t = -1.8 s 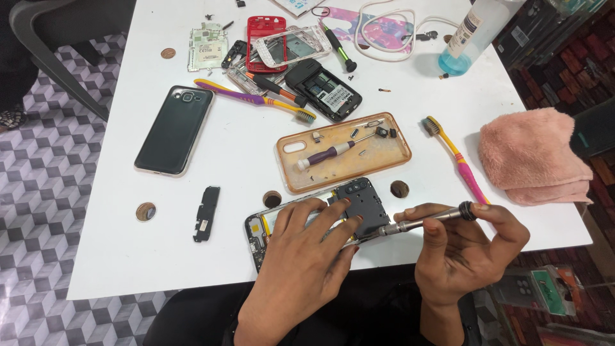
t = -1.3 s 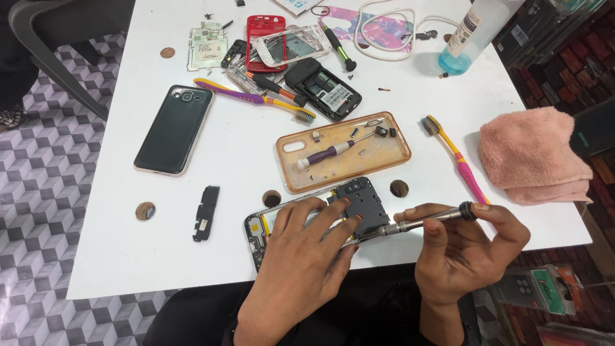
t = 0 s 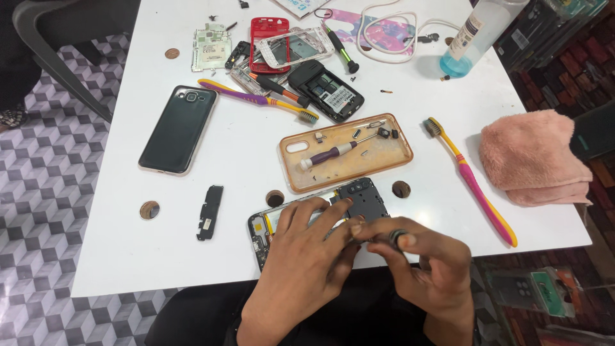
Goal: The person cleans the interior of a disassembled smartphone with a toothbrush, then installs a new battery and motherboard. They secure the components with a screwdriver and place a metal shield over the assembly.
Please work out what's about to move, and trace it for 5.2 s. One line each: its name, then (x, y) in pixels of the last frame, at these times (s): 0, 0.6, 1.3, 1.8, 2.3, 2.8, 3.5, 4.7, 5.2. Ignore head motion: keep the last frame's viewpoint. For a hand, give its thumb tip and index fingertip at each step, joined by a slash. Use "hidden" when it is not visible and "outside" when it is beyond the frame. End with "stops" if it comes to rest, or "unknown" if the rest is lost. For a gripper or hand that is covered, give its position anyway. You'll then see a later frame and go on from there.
silver precision screwdriver: (382, 237) (405, 232) (347, 164) (334, 171) (413, 177) (438, 202) (436, 208) (404, 164) (407, 167)
left hand: (346, 256)/(355, 221) (352, 253)/(360, 213) (374, 272)/(357, 221) (372, 271)/(358, 224) (381, 265)/(363, 213) (385, 265)/(372, 214) (385, 261)/(374, 212) (382, 262)/(373, 216) (381, 265)/(370, 217)
right hand: (375, 252)/(402, 229) (395, 226)/(454, 211) (337, 172)/(382, 159) (328, 174)/(369, 164) (413, 180)/(470, 173) (443, 205)/(489, 202) (438, 209)/(488, 210) (386, 177)/(430, 138) (385, 182)/(407, 166)

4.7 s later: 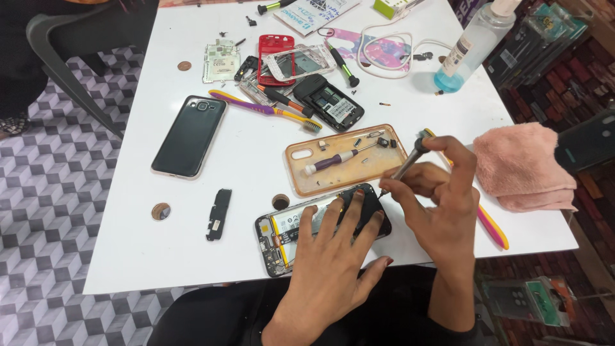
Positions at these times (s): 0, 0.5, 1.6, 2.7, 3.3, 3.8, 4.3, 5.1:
silver precision screwdriver: (405, 167) (407, 171) (393, 214) (425, 191) (451, 187) (439, 187) (435, 185) (433, 187)
black plastic speaker cover: (218, 214) (218, 214) (229, 206) (319, 224) (318, 230) (318, 237) stops
opened smartphone with exposed battery: (323, 229) (323, 229) (323, 229) (359, 224) (365, 222) (365, 222) stops
left hand: (385, 260)/(375, 216) (384, 263)/(373, 217) (220, 228)/(207, 201) (320, 244)/(300, 191) (325, 238)/(309, 208) (323, 240)/(310, 215) (327, 267)/(311, 231) (337, 283)/(330, 250)
right hand: (388, 180)/(428, 143) (387, 184)/(407, 170) (372, 224)/(371, 215) (419, 187)/(437, 167) (446, 182)/(495, 165) (434, 185)/(463, 157) (429, 180)/(474, 163) (428, 181)/(475, 167)

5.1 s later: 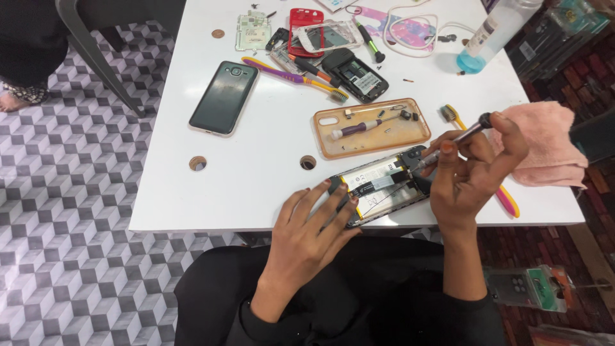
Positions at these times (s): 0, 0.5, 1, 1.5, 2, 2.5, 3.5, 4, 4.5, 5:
silver precision screwdriver: (450, 144) (444, 146) (439, 147) (450, 134) (361, 109) (370, 105) (358, 124) (359, 140) stops
left hand: (356, 230)/(352, 200) (358, 230)/(349, 212) (361, 230)/(345, 226) (362, 228)/(345, 210) (362, 233)/(340, 218) (361, 230)/(339, 210) (363, 231)/(339, 216) (364, 230)/(338, 211) stops
right hand: (445, 139)/(490, 125) (440, 141)/(483, 123) (436, 142)/(477, 123) (444, 129)/(496, 107) (353, 114)/(375, 80) (363, 123)/(390, 67) (352, 145)/(376, 80) (354, 160)/(372, 98) stops

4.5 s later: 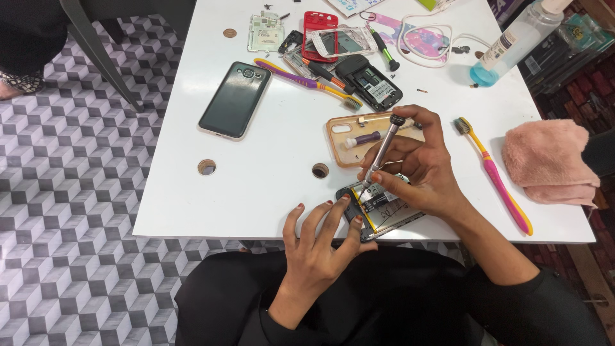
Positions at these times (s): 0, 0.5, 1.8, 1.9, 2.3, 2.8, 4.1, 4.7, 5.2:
silver precision screwdriver: (381, 155) (382, 154) (382, 174) (377, 173) (377, 166) (417, 120) (380, 168) (377, 169) (375, 171)
right hand: (374, 175)/(396, 112) (376, 174)/(397, 112) (366, 196)/(403, 149) (376, 195)/(390, 153) (374, 193)/(391, 140) (400, 131)/(454, 90) (381, 179)/(392, 128) (378, 180)/(386, 128) (376, 182)/(382, 132)

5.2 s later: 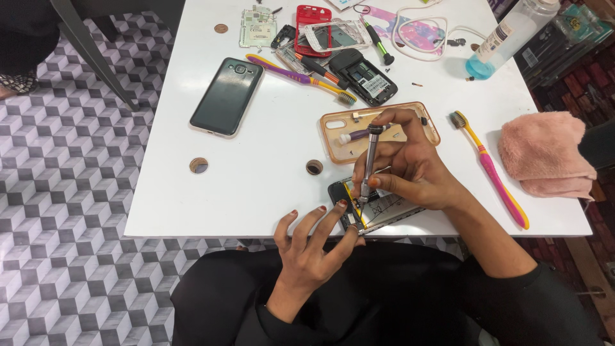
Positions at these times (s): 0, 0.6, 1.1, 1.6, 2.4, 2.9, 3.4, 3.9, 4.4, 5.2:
silver precision screwdriver: (369, 167) (382, 186) (388, 196) (377, 188) (373, 194) (377, 177) (396, 138) (403, 118) (397, 121) (388, 124)
right hand: (370, 178)/(376, 127) (383, 209)/(402, 158) (386, 216)/(400, 176) (375, 211)/(387, 161) (377, 214)/(378, 173) (370, 204)/(395, 144) (385, 155)/(421, 99) (394, 125)/(437, 98) (389, 126)/(429, 96) (378, 135)/(414, 93)

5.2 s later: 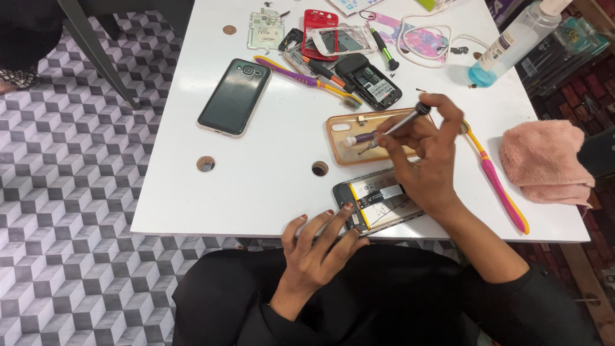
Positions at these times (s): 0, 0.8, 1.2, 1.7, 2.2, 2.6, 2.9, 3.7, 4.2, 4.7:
silver precision screwdriver: (395, 128) (394, 122) (397, 121) (401, 121) (377, 159) (376, 154) (380, 144) (374, 152) stops
right hand: (384, 138)/(421, 98) (383, 141)/(420, 87) (385, 138)/(424, 85) (386, 138)/(437, 87) (368, 180)/(399, 120) (370, 175)/(402, 115) (371, 165)/(407, 104) (368, 171)/(400, 112) (370, 166)/(403, 109) (367, 171)/(398, 116)

